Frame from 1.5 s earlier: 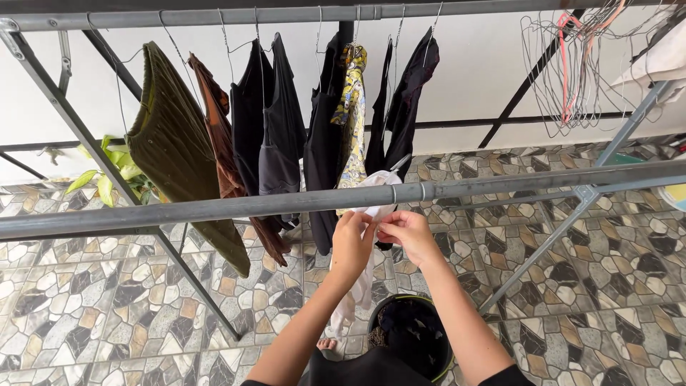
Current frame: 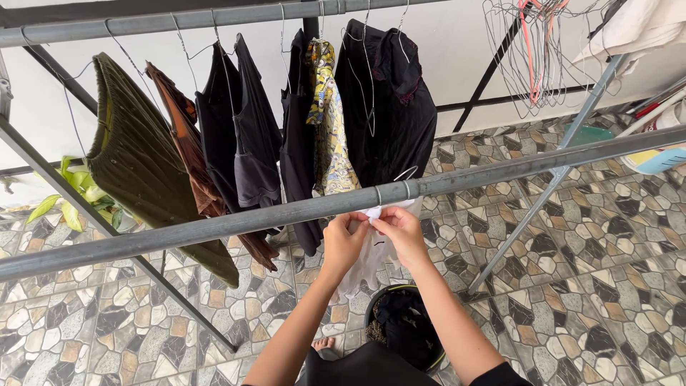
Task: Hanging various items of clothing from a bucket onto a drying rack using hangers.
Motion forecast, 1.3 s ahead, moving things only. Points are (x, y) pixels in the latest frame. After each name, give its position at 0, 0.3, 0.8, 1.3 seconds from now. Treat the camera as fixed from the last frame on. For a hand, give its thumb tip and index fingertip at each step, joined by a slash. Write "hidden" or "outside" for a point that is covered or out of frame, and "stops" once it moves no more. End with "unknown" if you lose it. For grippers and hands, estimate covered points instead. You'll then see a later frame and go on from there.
white shirt: (372, 249) (359, 249) stops
left hand: (366, 222)/(362, 220) (364, 224)/(363, 223) (363, 221)/(362, 216) (358, 217)/(351, 206)
right hand: (375, 221)/(375, 216) (376, 221)/(374, 215) (373, 219)/(373, 208) (384, 212)/(394, 195)

